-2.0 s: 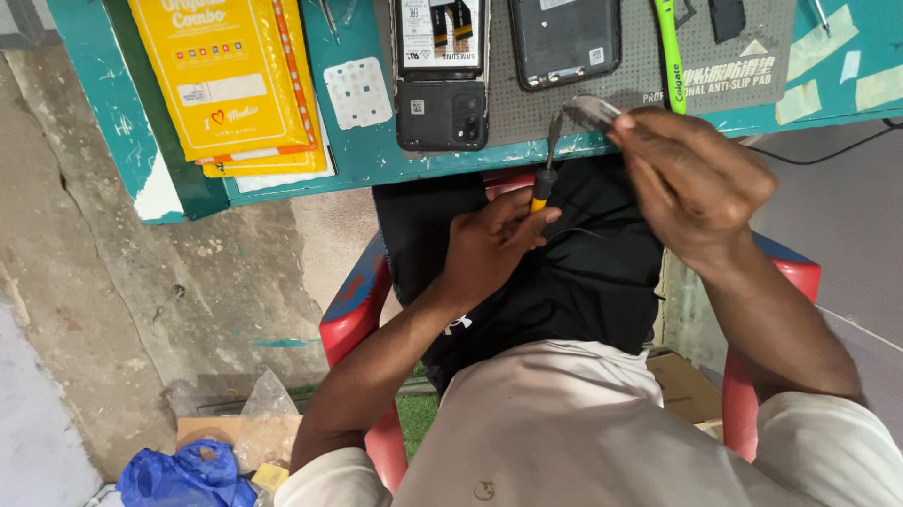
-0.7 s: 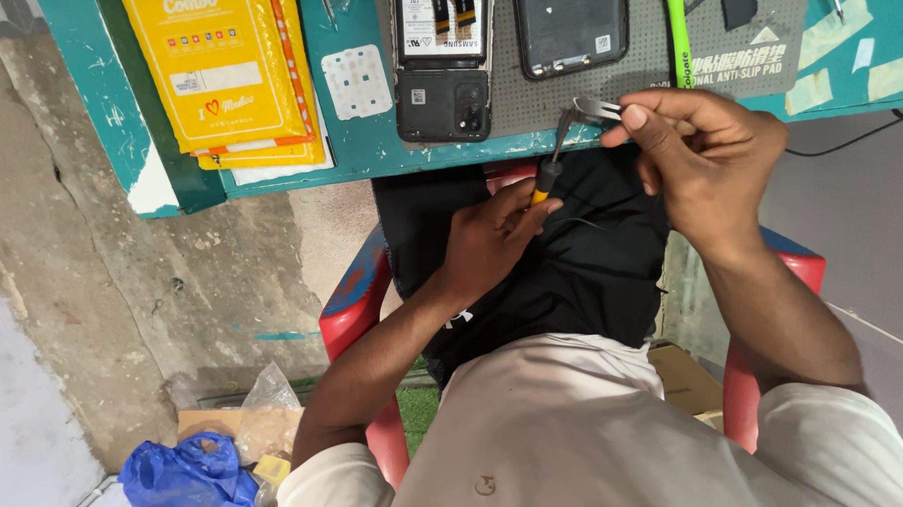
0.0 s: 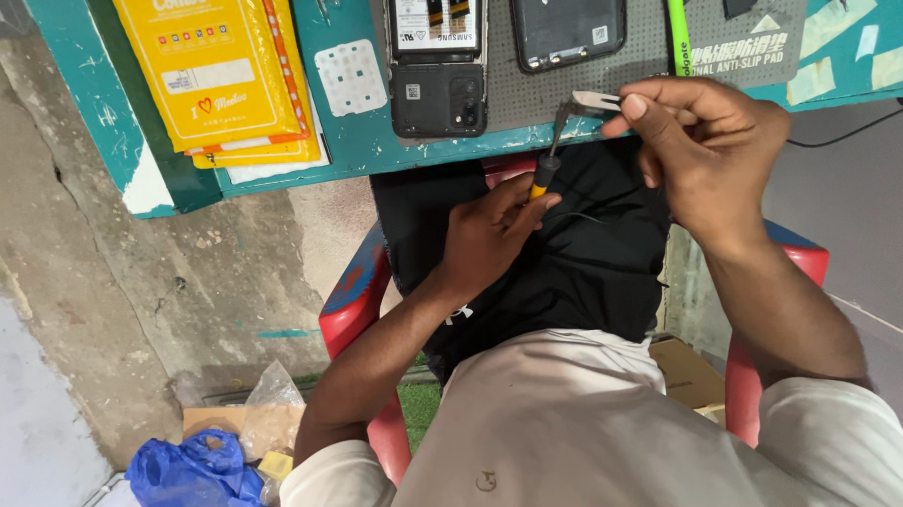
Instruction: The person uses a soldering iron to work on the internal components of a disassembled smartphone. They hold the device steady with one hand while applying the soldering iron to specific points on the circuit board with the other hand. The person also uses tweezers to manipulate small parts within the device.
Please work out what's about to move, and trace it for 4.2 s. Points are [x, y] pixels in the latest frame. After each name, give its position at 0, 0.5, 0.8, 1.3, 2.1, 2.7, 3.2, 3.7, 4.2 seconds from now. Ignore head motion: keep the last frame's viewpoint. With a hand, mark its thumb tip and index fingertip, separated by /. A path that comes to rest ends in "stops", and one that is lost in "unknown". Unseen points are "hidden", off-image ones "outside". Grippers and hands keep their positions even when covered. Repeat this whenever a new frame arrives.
small slotted metal blade: [600, 101] [599, 100] [599, 98] [599, 98] [665, 143] [659, 151] [674, 137] [661, 152] [658, 162]
right hand: [636, 97]/[629, 96] [636, 95]/[628, 93] [635, 97]/[628, 90] [636, 105]/[632, 105] [667, 168]/[679, 165] [655, 181]/[668, 178] [687, 159]/[675, 160] [669, 173]/[652, 177] [667, 185]/[651, 188]

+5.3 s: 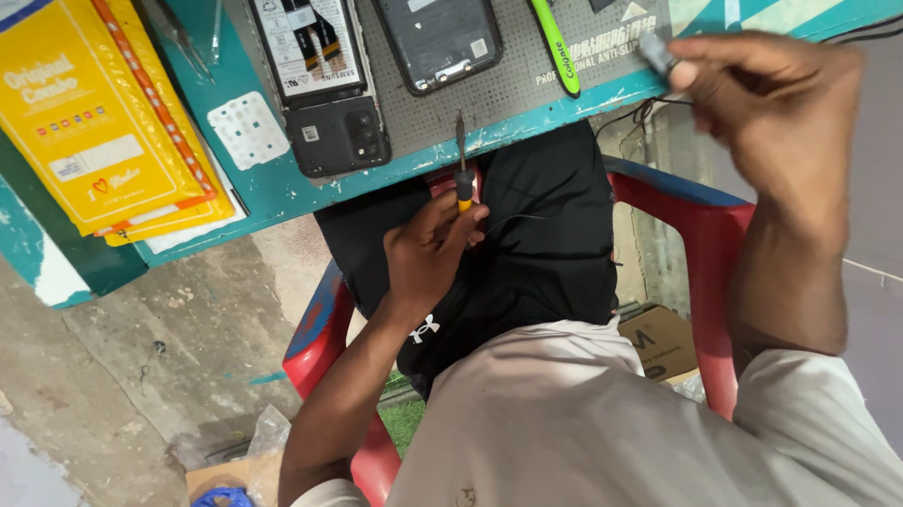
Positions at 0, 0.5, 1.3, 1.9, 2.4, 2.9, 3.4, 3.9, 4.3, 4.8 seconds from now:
small slotted metal blade: [659, 56] [686, 48] [696, 64] [700, 68] [692, 71] [695, 72] [695, 71] [691, 72] [692, 70] [710, 47]
right hand: [677, 62]/[682, 47] [710, 44]/[715, 36] [724, 57]/[724, 51] [732, 57]/[734, 54] [724, 60]/[721, 54] [728, 60]/[727, 56] [724, 55]/[724, 53] [717, 60]/[720, 55] [717, 51]/[723, 49] [746, 38]/[745, 40]

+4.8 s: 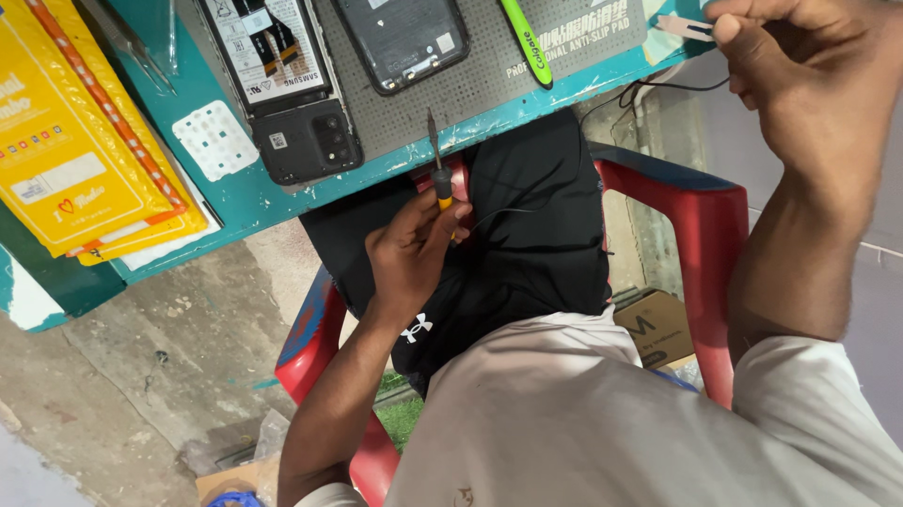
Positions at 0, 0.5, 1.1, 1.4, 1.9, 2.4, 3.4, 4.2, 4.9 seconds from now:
yellow-handled soldering iron: [442, 183] [444, 183] [456, 182] [456, 186] [459, 186] [458, 180] [457, 180] [462, 181] [465, 182]
small slotted metal blade: [687, 28] [677, 37] [445, 127] [448, 131] [452, 133] [458, 124] [470, 107] [452, 112] [472, 104]
left hand: [459, 211]/[449, 186] [461, 208]/[448, 186] [457, 210]/[462, 189] [453, 211]/[463, 190] [460, 214]/[464, 194] [459, 211]/[469, 197] [464, 216]/[467, 191] [475, 216]/[457, 193] [481, 217]/[459, 197]
right hand: [724, 17]/[722, 20] [711, 51]/[714, 38] [470, 131]/[465, 120] [471, 128]/[464, 120] [474, 134]/[474, 126] [494, 115]/[501, 119] [498, 106]/[498, 106] [490, 108]/[482, 102] [487, 98]/[478, 94]

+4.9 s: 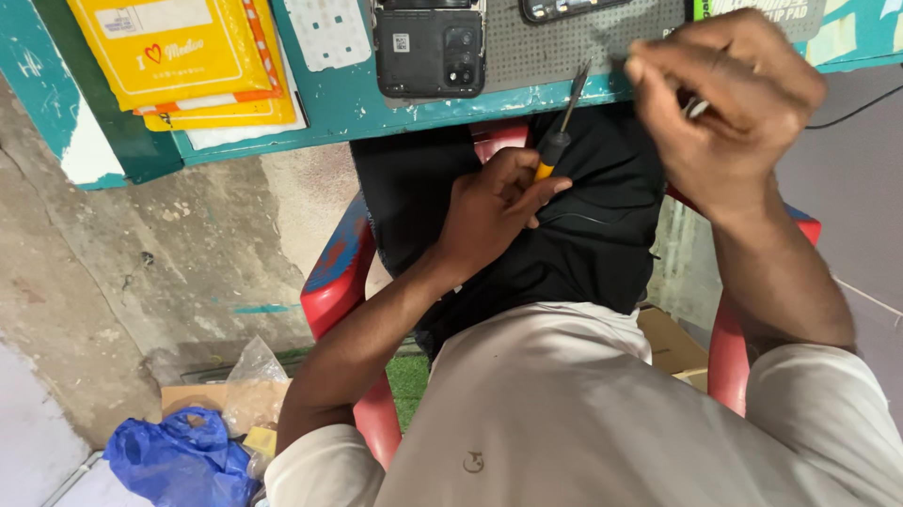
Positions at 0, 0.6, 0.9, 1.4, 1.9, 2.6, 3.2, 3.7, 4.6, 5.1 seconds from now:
small slotted metal blade: [621, 58] [599, 69] [601, 74] [612, 52] [609, 30] [608, 63] [623, 57] [610, 70] [634, 56] [591, 61]
left hand: [561, 188]/[540, 163] [563, 188]/[539, 166] [562, 191]/[538, 168] [563, 190]/[536, 164] [543, 175]/[551, 158] [537, 167]/[553, 162] [539, 167]/[559, 165] [533, 162]/[563, 174] stops
right hand: [636, 56]/[637, 47] [624, 71]/[625, 63] [623, 83]/[632, 72] [638, 67]/[639, 58] [633, 47]/[642, 39] [629, 68]/[635, 59] [650, 50]/[656, 46] [638, 56]/[647, 52] [647, 59]/[659, 49] [619, 67]/[632, 55]

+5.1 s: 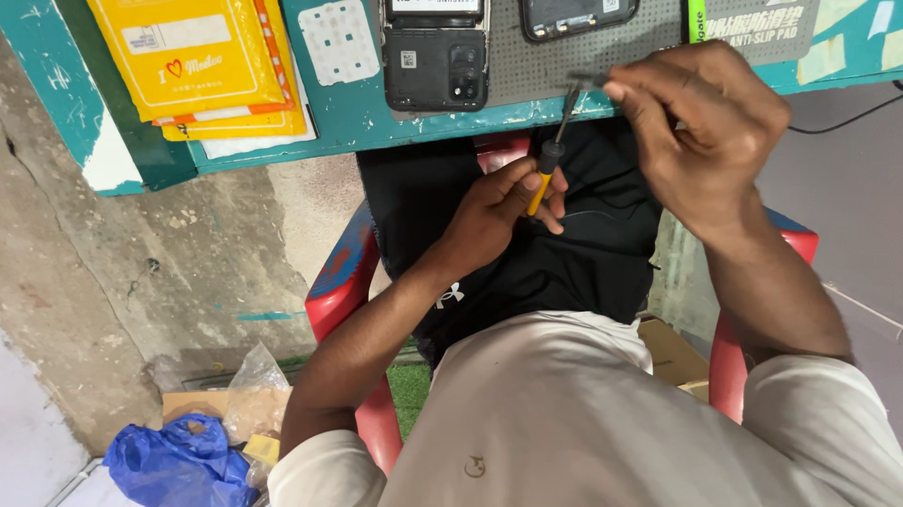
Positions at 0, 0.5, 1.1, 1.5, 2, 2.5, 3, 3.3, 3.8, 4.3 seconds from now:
small slotted metal blade: [590, 79] [586, 83] [583, 87] [599, 75] [592, 87] [602, 66] [597, 80] [595, 86] [585, 91] [586, 94]
left hand: [538, 176]/[564, 186] [534, 176]/[560, 186] [541, 178]/[562, 186] [540, 179]/[560, 186] [545, 179]/[554, 178] [548, 183]/[542, 171] [561, 190]/[535, 176] [565, 196]/[531, 176] [570, 203]/[532, 177] [571, 206]/[534, 181]
right hand: [617, 84]/[628, 73] [624, 84]/[625, 74] [623, 92]/[615, 84] [627, 83]/[627, 73] [624, 90]/[624, 78] [626, 81]/[632, 68] [626, 90]/[630, 75] [625, 95]/[624, 79] [612, 95]/[613, 92] [616, 101]/[617, 90]

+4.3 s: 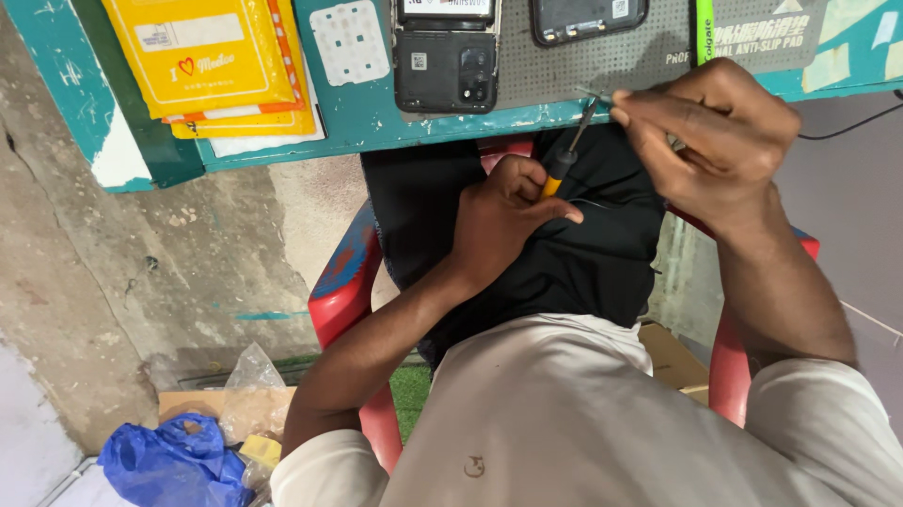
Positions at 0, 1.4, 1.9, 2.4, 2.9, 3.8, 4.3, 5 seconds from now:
small slotted metal blade: [595, 94] [608, 95] [603, 94] [606, 99] [606, 87] [608, 88] [605, 91] [608, 79]
left hand: [576, 207]/[539, 181] [581, 212]/[539, 187] [583, 211]/[536, 189] [583, 206]/[536, 183] [580, 204]/[539, 183] [579, 206]/[542, 186] [573, 201]/[549, 181] [559, 193]/[550, 172]
right hand: [625, 102]/[627, 90] [636, 95]/[640, 88] [636, 104]/[634, 91] [641, 100]/[641, 91] [643, 96]/[634, 92] [642, 91]/[638, 82] [637, 96]/[637, 87] [635, 86]/[635, 81]

